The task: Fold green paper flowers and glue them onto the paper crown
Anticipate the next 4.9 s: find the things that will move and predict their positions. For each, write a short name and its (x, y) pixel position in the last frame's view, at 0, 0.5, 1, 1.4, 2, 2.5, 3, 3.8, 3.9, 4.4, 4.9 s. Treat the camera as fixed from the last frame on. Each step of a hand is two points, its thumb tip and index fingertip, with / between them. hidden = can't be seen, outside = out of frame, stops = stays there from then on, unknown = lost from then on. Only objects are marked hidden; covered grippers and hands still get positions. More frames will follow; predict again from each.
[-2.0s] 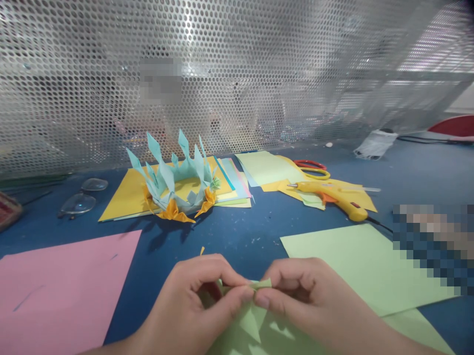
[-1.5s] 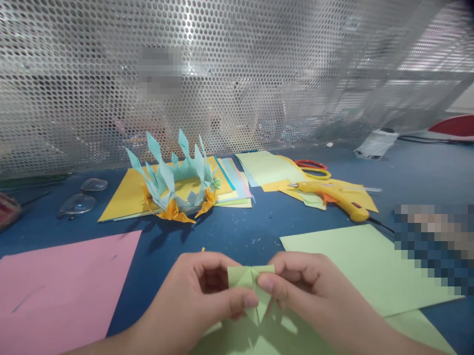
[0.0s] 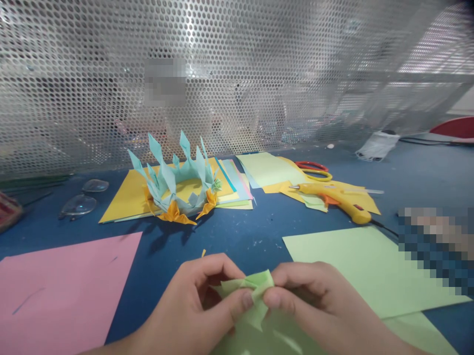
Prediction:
small folded green origami paper: (253, 293) (251, 292) (249, 296) (254, 292) (251, 281) (251, 282) (249, 274) (248, 274) (248, 274) (247, 282) (249, 282)
left hand: (262, 294)/(246, 304) (265, 307)/(243, 315) (257, 306)/(239, 314) (260, 292)/(240, 303) (254, 290)/(243, 282) (254, 289)/(253, 283) (259, 299)/(254, 269) (264, 299)/(253, 269) (261, 295)/(252, 269) (250, 302)/(255, 261) (256, 303)/(267, 283)
right hand: (254, 295)/(267, 319) (256, 293)/(269, 322) (260, 287)/(268, 319) (252, 310)/(256, 304) (268, 280)/(268, 288) (267, 275)/(254, 270) (267, 275)/(260, 277) (271, 274)/(262, 275) (272, 274)/(262, 275) (267, 278)/(259, 279) (265, 283)/(260, 286)

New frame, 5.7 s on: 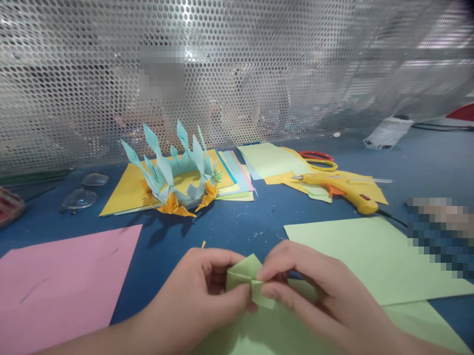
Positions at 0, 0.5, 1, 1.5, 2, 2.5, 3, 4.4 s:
small folded green origami paper: (250, 279) (245, 289) (246, 285) (248, 278) (242, 260) (245, 264) (249, 259) (247, 270)
left hand: (257, 299)/(265, 299) (261, 314)/(253, 309) (253, 308)/(261, 289) (268, 307)/(265, 298) (258, 270)/(257, 278) (262, 279)/(245, 272) (255, 267)/(256, 284) (265, 280)/(248, 302)
right hand: (266, 280)/(261, 291) (261, 301)/(260, 318) (256, 303)/(267, 282) (263, 288)/(273, 276) (256, 268)/(258, 267) (259, 272)/(270, 285) (260, 268)/(268, 272) (261, 292)/(260, 287)

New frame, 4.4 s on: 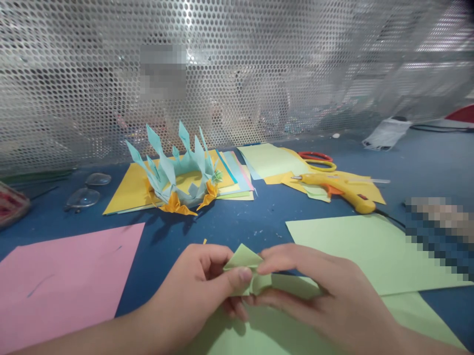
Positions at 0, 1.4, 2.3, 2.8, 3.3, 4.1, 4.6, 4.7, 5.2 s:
small folded green origami paper: (247, 266) (247, 269) (250, 264) (249, 264) (244, 267) (250, 268) (246, 274) stops
left hand: (264, 275)/(248, 296) (256, 278)/(241, 296) (237, 273)/(247, 281) (238, 265)/(245, 275) (240, 269)/(235, 256) (254, 266)/(243, 250) (262, 281)/(252, 281) (262, 283)/(257, 289) (261, 298)/(260, 287)
right hand: (260, 287)/(259, 282) (271, 274)/(261, 259) (258, 276)/(253, 272) (256, 274)/(267, 296) (260, 271)/(264, 295) (265, 278)/(260, 268) (274, 281)/(260, 286) (276, 282)/(259, 288) (281, 290)/(256, 303)

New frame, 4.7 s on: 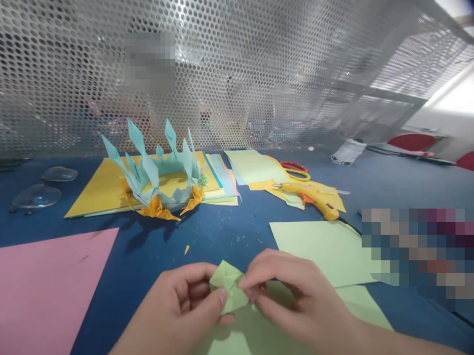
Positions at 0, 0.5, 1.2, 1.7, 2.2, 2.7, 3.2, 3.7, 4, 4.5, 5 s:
small folded green origami paper: (229, 285) (229, 286) (232, 299) (234, 298) (233, 287) (233, 287) (235, 295) (235, 287) (237, 297) (239, 295) (243, 300)
left hand: (244, 291)/(239, 296) (243, 305)/(242, 294) (251, 327)/(246, 312) (247, 331)/(250, 305) (245, 302)/(243, 302) (245, 297)/(241, 310) (251, 313)/(245, 328) (246, 295)/(260, 306) (250, 307)/(279, 307) (240, 293)/(248, 333) (238, 302)/(239, 349)
right hand: (257, 288)/(241, 296) (261, 296)/(238, 312) (245, 301)/(246, 292) (247, 310)/(241, 290) (255, 287)/(249, 277) (248, 283)/(253, 300) (257, 294)/(260, 295) (256, 288)/(249, 293) (252, 295)/(258, 302) (260, 285)/(255, 312) (248, 299)/(246, 279)

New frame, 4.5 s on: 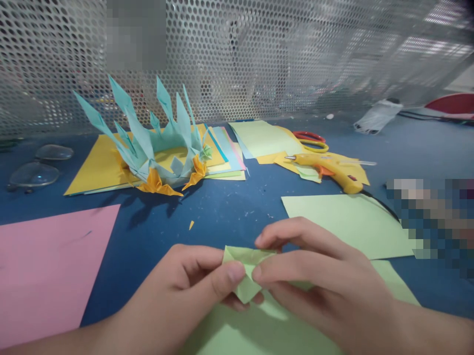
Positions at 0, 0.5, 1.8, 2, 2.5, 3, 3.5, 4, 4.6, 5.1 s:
small folded green origami paper: (247, 270) (251, 275) (253, 277) (249, 272) (257, 274) (257, 272) (257, 292) (258, 292) (251, 299) (247, 274)
left hand: (248, 268)/(257, 306) (246, 276)/(247, 320) (243, 262)/(222, 268) (244, 260)/(235, 277) (261, 327)/(261, 284) (226, 282)/(254, 294) (248, 304)/(243, 319) (235, 288)/(230, 271) (251, 314)/(257, 290) (244, 285)/(247, 302)
right hand: (270, 260)/(266, 288) (257, 274)/(255, 255) (255, 321)/(256, 298) (251, 283)/(251, 290) (268, 274)/(268, 283) (265, 278)/(266, 248) (263, 291)/(269, 288) (264, 292)/(268, 308) (265, 299)/(265, 311) (271, 275)/(263, 280)

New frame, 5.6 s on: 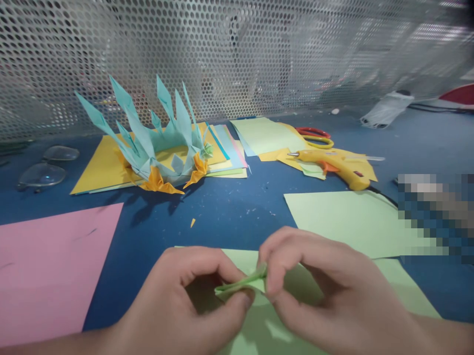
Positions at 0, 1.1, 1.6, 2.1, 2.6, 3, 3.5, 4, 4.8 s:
small folded green origami paper: (247, 283) (251, 273) (251, 278) (255, 279) (249, 279) (250, 275) (253, 273) (241, 261) (242, 256)
left hand: (241, 293)/(243, 315) (247, 264)/(247, 294) (247, 272)/(243, 301) (245, 276)/(253, 303) (251, 289)/(248, 302) (252, 284)/(241, 313) (248, 278)/(242, 298) (255, 285)/(262, 275) (245, 252)/(247, 260)
right hand: (275, 279)/(270, 296) (309, 287)/(262, 294) (272, 279)/(263, 288) (260, 293)/(270, 288) (260, 287)/(262, 297) (252, 274)/(265, 299) (260, 273)/(248, 256) (264, 263)/(243, 250) (269, 282)/(250, 271)

